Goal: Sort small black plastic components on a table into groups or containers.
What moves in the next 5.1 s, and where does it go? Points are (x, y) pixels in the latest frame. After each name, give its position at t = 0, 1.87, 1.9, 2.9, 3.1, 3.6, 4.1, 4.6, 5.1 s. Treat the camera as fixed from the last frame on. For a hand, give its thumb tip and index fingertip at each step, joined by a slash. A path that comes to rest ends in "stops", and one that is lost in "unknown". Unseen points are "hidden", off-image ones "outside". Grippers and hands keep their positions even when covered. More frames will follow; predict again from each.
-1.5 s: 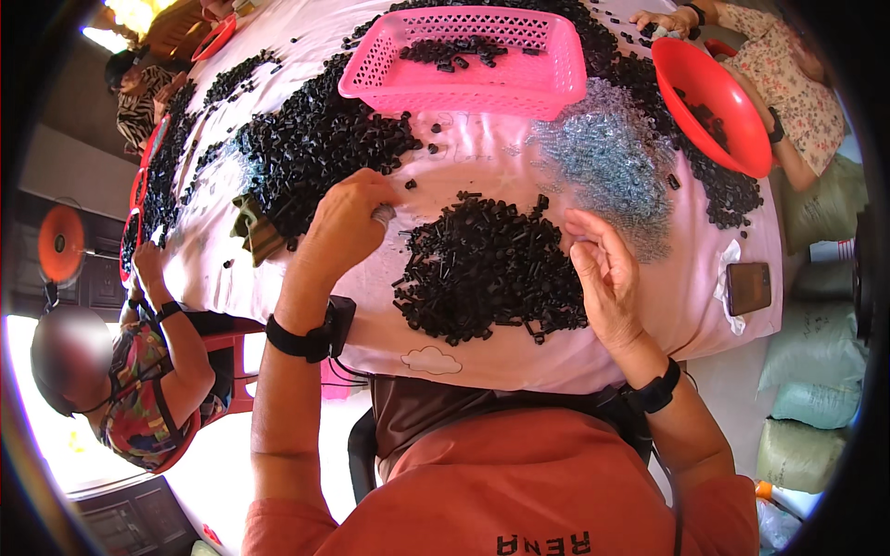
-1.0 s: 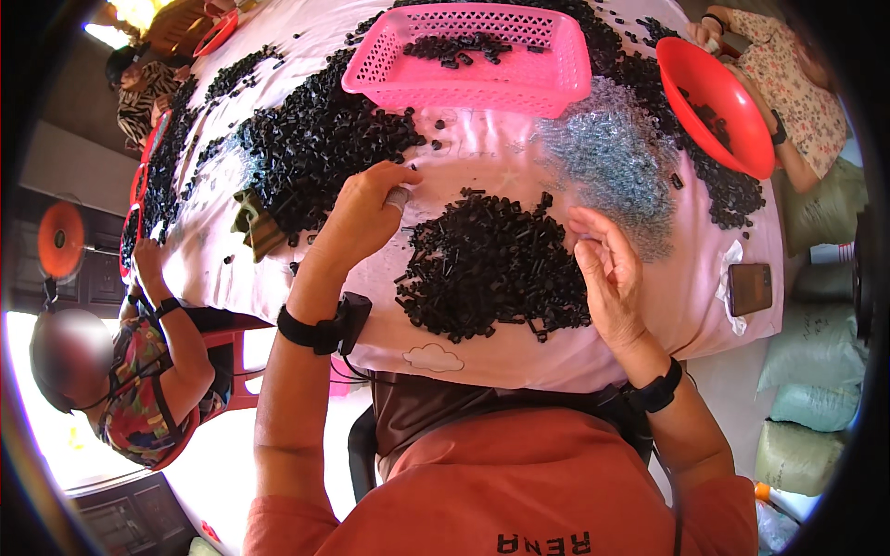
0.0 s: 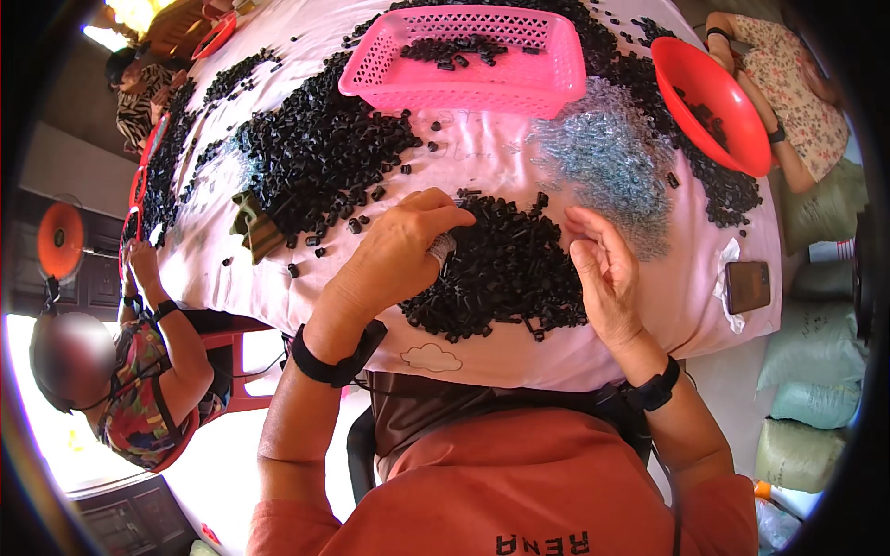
left hand: (447, 240)/(469, 220) (451, 246)/(464, 230) (451, 246)/(463, 230) (397, 188)/(411, 167) (422, 217)/(439, 199) (427, 225)/(439, 209) (450, 231)/(453, 212) (451, 228)/(463, 210) (449, 229)/(465, 209)

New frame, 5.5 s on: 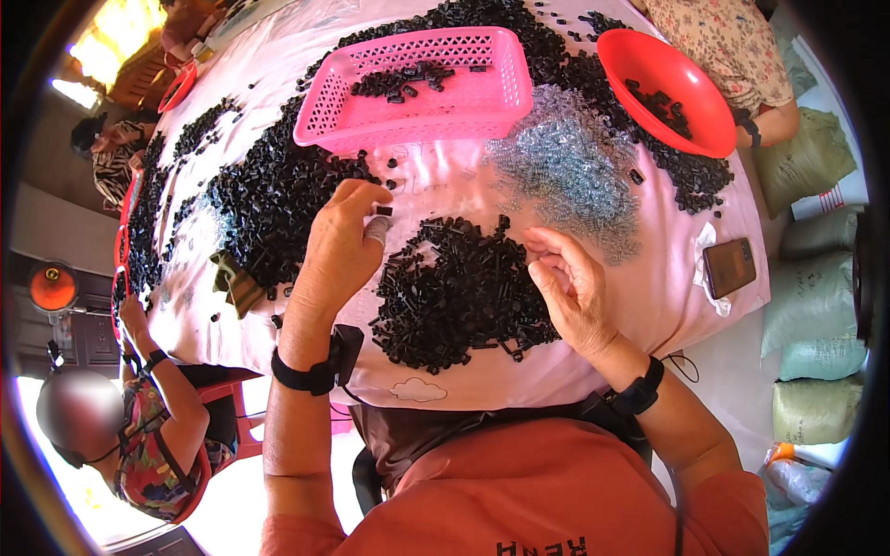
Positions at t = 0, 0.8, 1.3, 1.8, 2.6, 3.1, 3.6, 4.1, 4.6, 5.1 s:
left hand: (379, 224)/(390, 204) (406, 264)/(417, 255) (418, 255)/(435, 237) (423, 255)/(434, 241) (440, 255)/(447, 240) (392, 203)/(398, 187) (412, 240)/(432, 227) (438, 232)/(473, 221) (443, 223)/(460, 212) (399, 197)/(417, 181)

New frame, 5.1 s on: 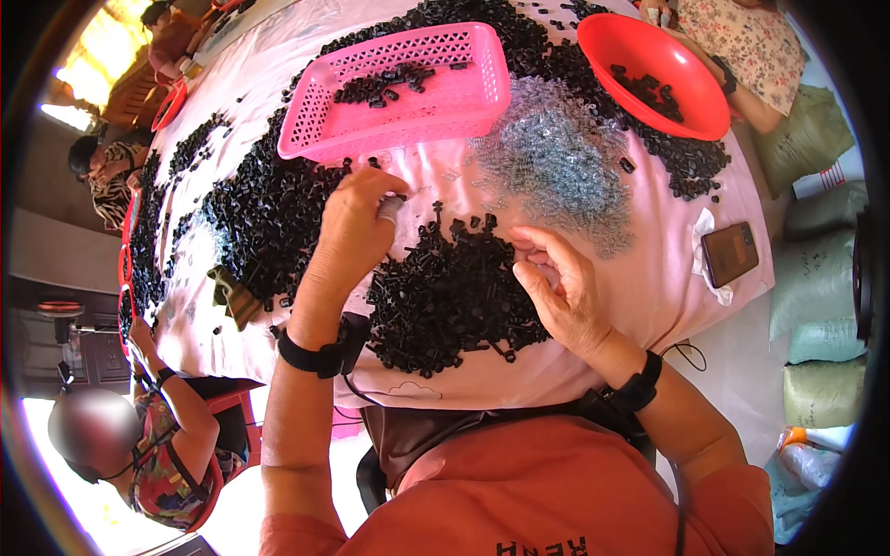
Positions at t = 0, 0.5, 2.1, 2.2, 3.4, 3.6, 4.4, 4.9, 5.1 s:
small black plastic component: hidden hidden hidden hidden hidden hidden (440, 223) (420, 182) (420, 182)
left hand: (385, 202)/(401, 185) (378, 216)/(398, 207) (440, 226)/(459, 219) (440, 226)/(459, 220) (442, 231)/(461, 226) (422, 219)/(441, 214) (417, 217)/(436, 206) (383, 207)/(392, 195) (370, 228)/(377, 221)

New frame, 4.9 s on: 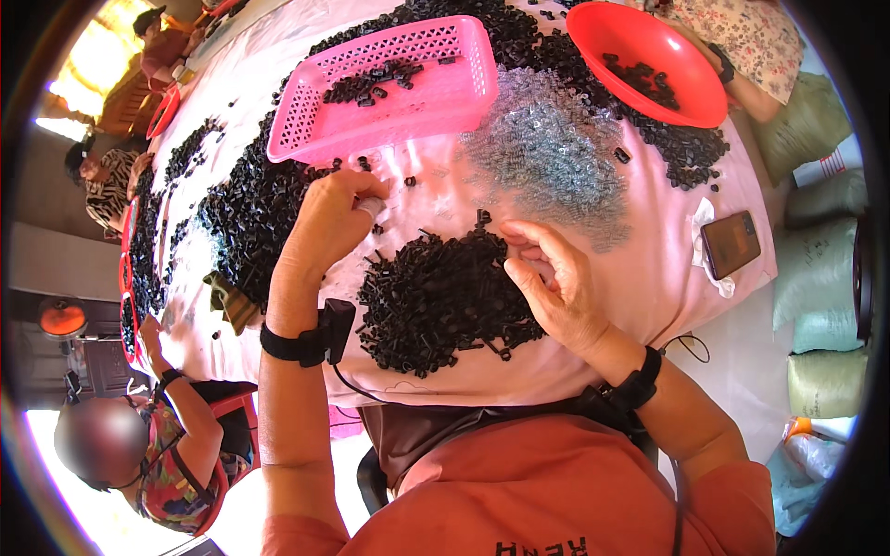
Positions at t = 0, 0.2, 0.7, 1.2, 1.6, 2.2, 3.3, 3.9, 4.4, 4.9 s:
left hand: (373, 208)/(381, 195) (361, 230)/(367, 223) (358, 205)/(371, 194) (363, 224)/(377, 215) (418, 210)/(431, 197) (453, 221)/(471, 209) (432, 312)/(451, 273) (428, 311)/(451, 284) (427, 315)/(461, 281) (370, 248)/(375, 225)
right hand: (504, 264)/(508, 228) (502, 264)/(506, 228) (503, 265)/(507, 228) (503, 264)/(505, 228) (503, 262)/(505, 227) (525, 248)/(518, 221) (521, 248)/(515, 238) unknown

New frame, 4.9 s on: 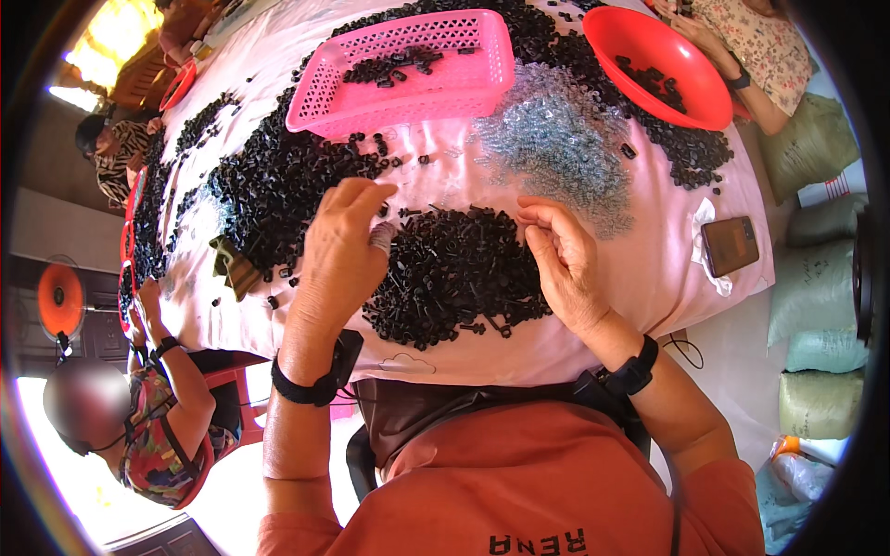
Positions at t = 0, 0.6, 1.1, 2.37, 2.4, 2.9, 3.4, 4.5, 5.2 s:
left hand: (383, 216)/(390, 194) (414, 280)/(443, 258) (407, 266)/(420, 246) (421, 252)/(433, 233) (422, 251)/(432, 233) (396, 221)/(398, 206) (429, 250)/(425, 245) (378, 196)/(376, 180) (444, 236)/(458, 220)

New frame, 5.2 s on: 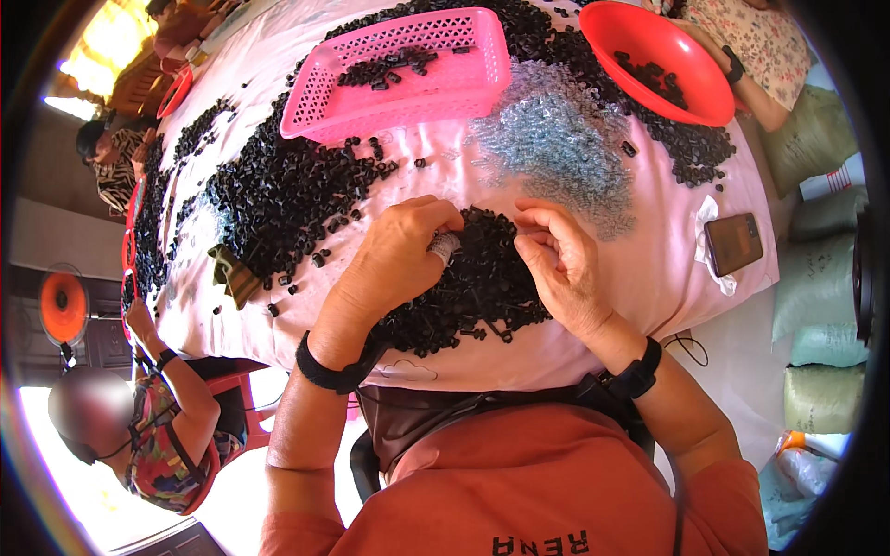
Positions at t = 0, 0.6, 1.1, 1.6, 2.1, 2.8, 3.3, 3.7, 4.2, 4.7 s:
left hand: (442, 240)/(456, 224) (437, 236)/(442, 220) (452, 223)/(472, 207) (431, 220)/(441, 206) (446, 205)/(465, 191) (461, 225)/(482, 214) (426, 194)/(438, 182) (467, 214)/(484, 202) (404, 180)/(414, 168) (418, 223)/(433, 214)
right hand: (517, 239)/(520, 212) (519, 239)/(521, 214) (517, 240)/(519, 215) (516, 239)/(519, 215) (518, 239)/(521, 215) (516, 240)/(518, 215) (516, 240)/(520, 216) (517, 239)/(519, 213) (527, 233)/(524, 216) (516, 244)/(503, 237)

